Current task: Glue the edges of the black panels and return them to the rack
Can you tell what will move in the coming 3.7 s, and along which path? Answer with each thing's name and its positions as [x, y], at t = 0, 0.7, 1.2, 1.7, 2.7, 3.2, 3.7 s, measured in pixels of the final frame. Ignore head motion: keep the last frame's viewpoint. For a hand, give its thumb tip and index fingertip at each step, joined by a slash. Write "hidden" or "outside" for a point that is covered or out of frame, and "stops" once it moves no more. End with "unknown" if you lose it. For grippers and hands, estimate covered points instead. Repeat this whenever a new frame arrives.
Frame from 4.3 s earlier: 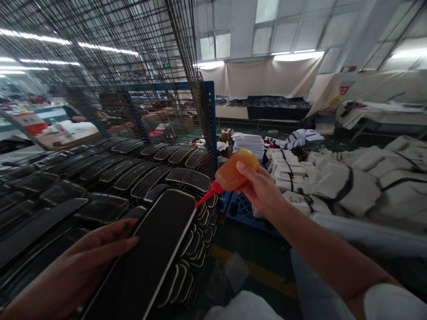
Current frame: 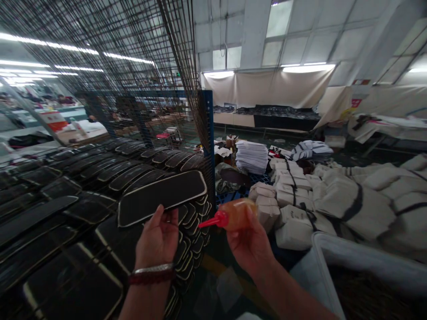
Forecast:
amber glue bottle with red nozzle: [235, 215] [237, 230] [238, 242] [265, 185] [261, 198] [252, 217] [249, 231]
black rounded panel with pale edge: [163, 198] [180, 222] [195, 243] [193, 265] [196, 260] [192, 257] [189, 244]
right hand: [244, 208]/[234, 205] [249, 213]/[229, 213] [249, 225]/[234, 221] [273, 181]/[267, 175] [268, 194]/[262, 191] [259, 214]/[254, 207] [255, 230]/[252, 218]

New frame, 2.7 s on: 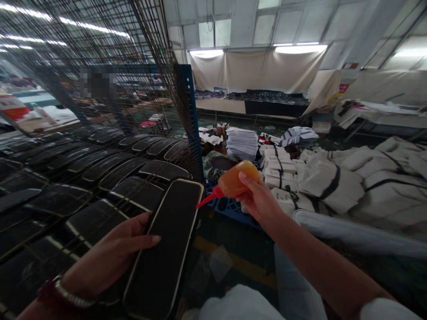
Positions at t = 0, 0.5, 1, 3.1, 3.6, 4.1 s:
amber glue bottle with red nozzle: [236, 180] [226, 199] [222, 213] [259, 185] [275, 187] [264, 178]
black rounded panel with pale edge: [167, 244] [163, 242] [160, 229] [146, 187] [149, 155] [165, 143]
left hand: [163, 239]/[173, 216] [161, 235]/[169, 212] [158, 223]/[165, 205] [134, 194]/[132, 184] [142, 157]/[143, 151] [161, 141]/[163, 137]
right hand: [242, 175]/[239, 173] [231, 195]/[230, 189] [227, 211]/[226, 200] [266, 181]/[263, 177] [280, 183]/[278, 180] [266, 175]/[267, 174]

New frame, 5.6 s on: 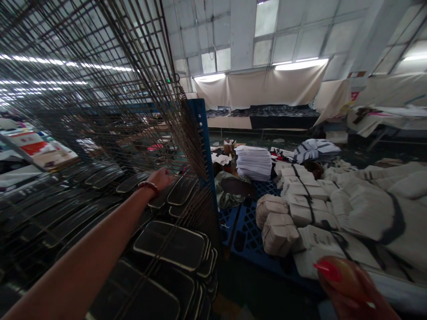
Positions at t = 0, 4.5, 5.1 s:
amber glue bottle with red nozzle: [340, 279] outside hidden

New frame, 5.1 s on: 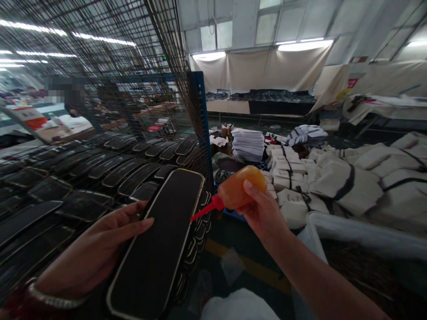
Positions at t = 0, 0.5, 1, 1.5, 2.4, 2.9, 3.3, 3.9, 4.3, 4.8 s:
amber glue bottle with red nozzle: [240, 189] [253, 210] [289, 205] [320, 193] [308, 195] [306, 194] [275, 205] [301, 211] [291, 208] [330, 158]
black rounded panel with pale edge: [162, 240] [184, 237] [204, 212] [227, 194] [231, 184] [232, 179] [238, 193] [251, 218] [259, 210] [253, 215]
left hand: [155, 225]/[158, 202] [181, 229]/[175, 210] [194, 209]/[192, 198] [217, 195]/[217, 187] [224, 186]/[221, 181] [229, 185]/[223, 178] unknown
right hand: [247, 183]/[245, 179] [260, 205]/[253, 197] [295, 203]/[292, 191] [329, 193]/[327, 182] [317, 193]/[315, 183] [316, 193]/[314, 184] [287, 199]/[272, 194] [312, 200]/[284, 195] [300, 201]/[283, 195] [341, 157]/[337, 148]

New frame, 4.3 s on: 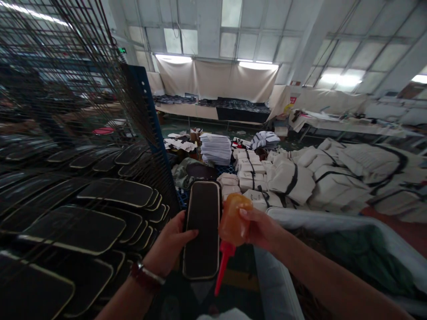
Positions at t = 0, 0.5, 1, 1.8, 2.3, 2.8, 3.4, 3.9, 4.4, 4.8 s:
amber glue bottle with red nozzle: [234, 222] [261, 167] [262, 168] [259, 201] [261, 177] [254, 190] [254, 216] [263, 215] [255, 204] [242, 200]
black rounded panel with pale edge: [202, 229] [193, 238] [197, 245] [200, 241] [203, 243] [198, 240] [197, 232] [191, 218] [204, 224] [212, 232]
left hand: [201, 231]/[201, 214] [190, 242]/[193, 220] [194, 248]/[197, 225] [199, 242]/[200, 222] [203, 244]/[203, 222] [198, 239]/[199, 219] [195, 229]/[195, 215] [189, 219]/[187, 206] [198, 226]/[197, 209] [206, 239]/[206, 218]
right hand: [241, 213]/[228, 207] [268, 167]/[267, 157] [267, 166]/[267, 158] [265, 202]/[264, 191] [266, 174]/[267, 169] [260, 188]/[260, 182] [258, 217]/[259, 198] [267, 215]/[268, 200] [262, 200]/[256, 196] [247, 199]/[249, 188]

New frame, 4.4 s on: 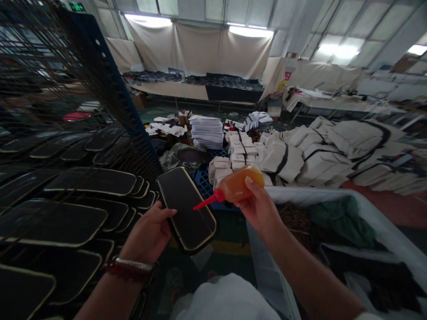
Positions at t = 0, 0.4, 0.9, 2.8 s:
amber glue bottle with red nozzle: [239, 186] [225, 182] [222, 186] [212, 200]
black rounded panel with pale edge: [186, 209] [195, 216] [186, 218] hidden
left hand: [179, 212]/[179, 195] [186, 225]/[187, 203] [173, 227]/[177, 203] unknown
right hand: [246, 181]/[241, 177] [229, 181]/[233, 169] [225, 184]/[226, 168] [214, 195]/[215, 191]

